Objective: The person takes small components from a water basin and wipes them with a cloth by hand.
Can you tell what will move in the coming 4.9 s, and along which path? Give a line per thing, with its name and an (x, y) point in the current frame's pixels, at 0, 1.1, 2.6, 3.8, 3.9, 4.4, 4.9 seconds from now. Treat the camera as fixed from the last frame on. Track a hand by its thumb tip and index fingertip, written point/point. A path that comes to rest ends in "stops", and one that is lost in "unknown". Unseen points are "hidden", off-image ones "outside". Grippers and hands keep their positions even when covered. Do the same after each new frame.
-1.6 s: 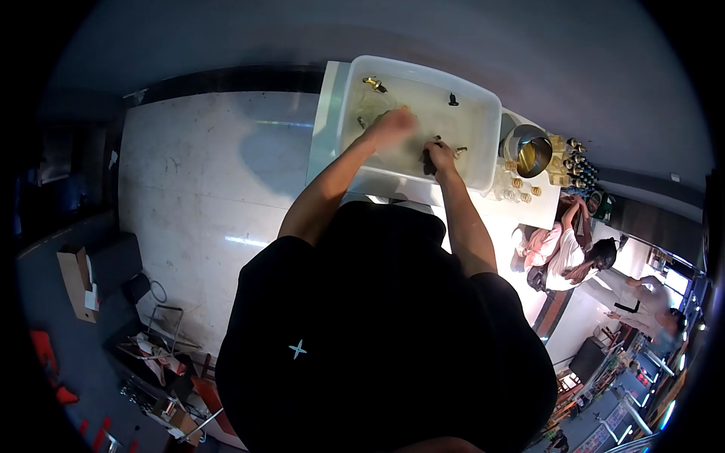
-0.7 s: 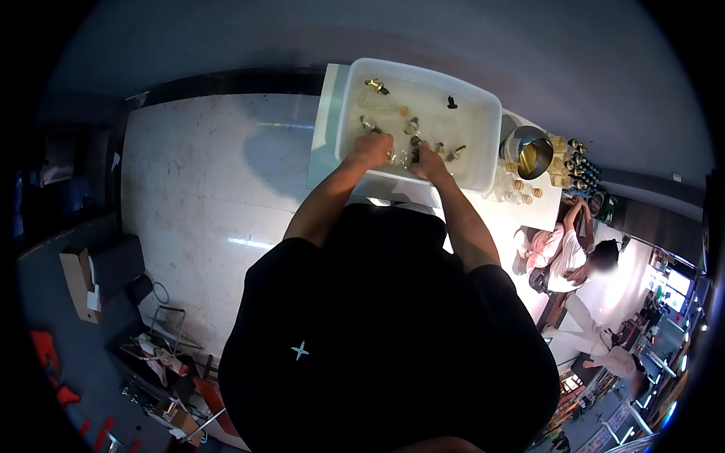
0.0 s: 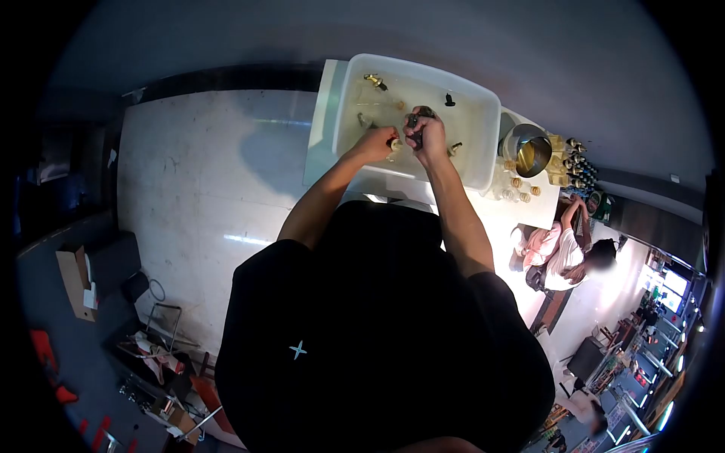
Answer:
dark grey cloth: (417, 127) (418, 134) (405, 135) (409, 141) (411, 142) (415, 132) (408, 136)
gold metal pourer spout: (394, 145) (392, 127) (388, 135) (400, 120) (401, 123) (397, 123) (393, 136)
left hand: (389, 147)/(397, 138) (393, 131)/(390, 119) (388, 128)/(379, 139) (400, 105)/(396, 120) (405, 109)/(402, 121) (389, 107)/(386, 140) (395, 129)/(384, 142)
right hand: (416, 126)/(415, 113) (418, 122)/(417, 119) (401, 140)/(401, 123) (409, 124)/(399, 123) (412, 124)/(401, 127) (406, 118)/(409, 119) (395, 137)/(406, 125)

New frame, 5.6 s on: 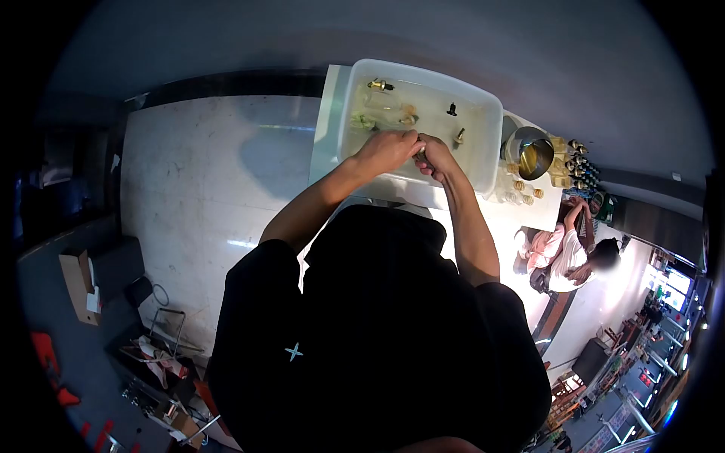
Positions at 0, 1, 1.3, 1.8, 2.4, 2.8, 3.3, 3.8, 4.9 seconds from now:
dark grey cloth: (423, 157) (418, 146) (418, 150) (422, 129) (418, 146) (422, 125) (418, 126) (419, 141) (422, 153)
left hand: (421, 143)/(407, 144) (415, 139)/(403, 154) (414, 153)/(402, 147) (405, 135)/(392, 150) (413, 139)/(403, 139) (399, 128)/(395, 149) (406, 137)/(395, 155) (400, 128)/(401, 153) (404, 154)/(396, 152)
right hand: (418, 134)/(411, 142) (411, 126)/(407, 136) (410, 132)/(404, 139) (414, 123)/(415, 129) (417, 119)/(413, 128) (414, 120)/(418, 120) (412, 121)/(413, 122) (420, 116)/(412, 126) (417, 128)/(412, 139)

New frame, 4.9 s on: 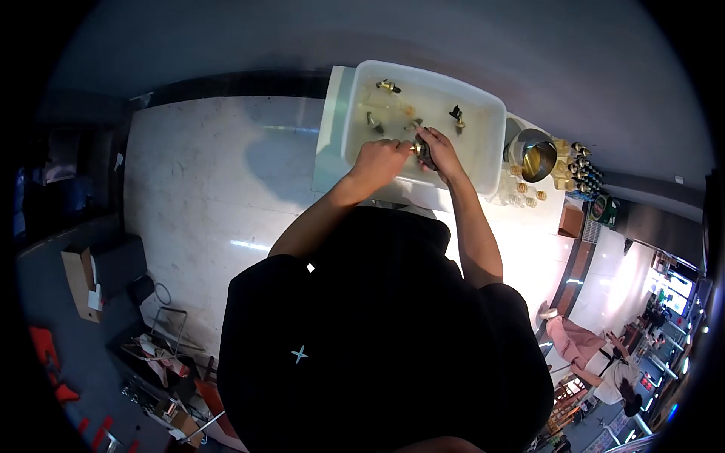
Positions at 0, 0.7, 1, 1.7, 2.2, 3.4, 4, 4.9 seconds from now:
dark grey cloth: (426, 154) (432, 150) (424, 152) (409, 155) (436, 142) (433, 115) (427, 120) (430, 154)
gold metal pourer spout: (417, 148) (395, 137) (393, 128) (388, 126) (388, 134) (413, 148) (416, 147) (420, 145)
left hand: (408, 154)/(400, 152) (392, 143)/(386, 142) (390, 136)/(395, 131) (388, 134)/(396, 127) (387, 142)/(398, 133) (407, 148)/(412, 144) (408, 148)/(414, 143) (413, 147)/(420, 143)
right hand: (421, 129)/(416, 140) (427, 152)/(432, 146) (421, 151)/(426, 147) (405, 156)/(413, 155) (426, 146)/(428, 142) (423, 118)/(427, 109) (418, 121)/(421, 116) (432, 141)/(430, 136)

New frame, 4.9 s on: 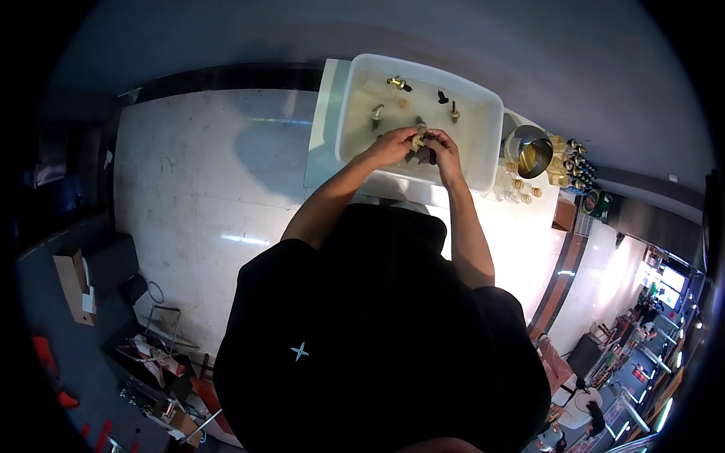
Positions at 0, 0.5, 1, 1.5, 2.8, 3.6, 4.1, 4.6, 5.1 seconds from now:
dark grey cloth: (427, 151) (430, 154) (422, 160) (410, 156) (422, 153) (427, 152) (417, 148) stops
left hand: (409, 144)/(416, 139) (410, 140)/(412, 146) (407, 132)/(412, 137) (398, 124)/(399, 131) (413, 133)/(413, 127) (410, 124)/(405, 128) (413, 127)/(412, 132) stops
right hand: (429, 137)/(427, 133) (429, 143)/(426, 136) (414, 145)/(417, 141) (408, 139)/(411, 135) (428, 135)/(438, 126) (425, 143)/(435, 125) (418, 131)/(418, 123) stops

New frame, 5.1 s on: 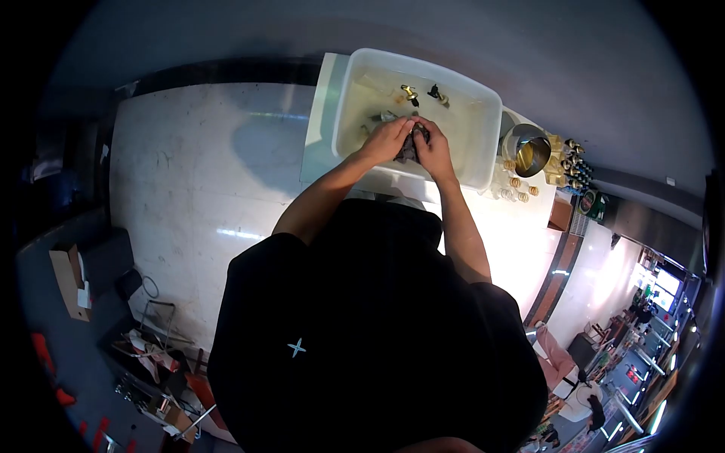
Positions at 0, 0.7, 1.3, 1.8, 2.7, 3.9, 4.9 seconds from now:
dark grey cloth: (411, 144) (422, 149) (422, 161) (435, 165) stops
gold metal pourer spout: hidden (413, 123) (425, 135) (446, 145) (442, 142) (435, 145) hidden
black plastic stopper: (405, 150) (405, 150) (405, 150) (405, 150) (411, 154) (398, 127) (402, 132)
left hand: (411, 123)/(410, 125) (408, 119)/(402, 122) (407, 126)/(405, 126) (364, 137)/(364, 125) (406, 154)/(409, 147) (401, 136)/(397, 123) (402, 138)/(407, 122)
right hand: (418, 132)/(417, 120) (439, 132)/(433, 119) (424, 136)/(423, 140) (442, 148)/(447, 148) (440, 148)/(445, 144) (439, 148)/(442, 143) (421, 165)/(431, 156)

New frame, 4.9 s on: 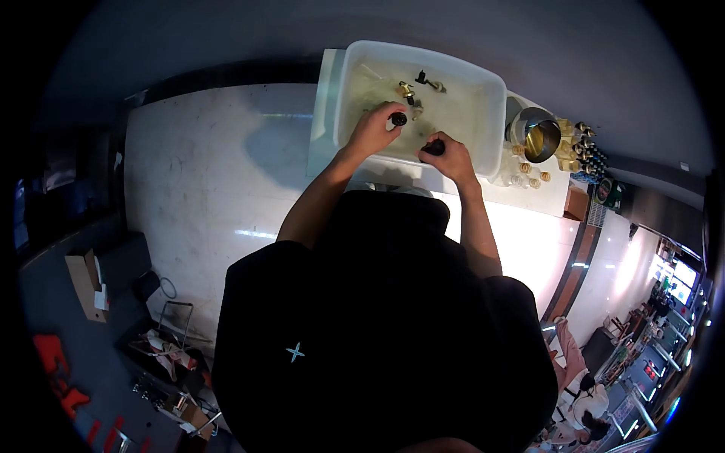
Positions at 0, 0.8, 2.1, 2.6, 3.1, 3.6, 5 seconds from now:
dark grey cloth: (435, 147) (431, 146) (432, 128) (413, 118) (412, 114) (422, 119) (428, 131)
left hand: (399, 126)/(403, 109) (398, 127)/(400, 118) (402, 112)/(404, 113) (401, 103)/(407, 111) (399, 100)/(392, 117) (401, 95)/(394, 113) (408, 99)/(414, 114)
right hand: (422, 152)/(432, 142) (423, 151)/(432, 141) (434, 116)/(438, 112) (398, 121)/(407, 108) (401, 107)/(407, 104) (421, 104)/(422, 104) (443, 112)/(426, 108)

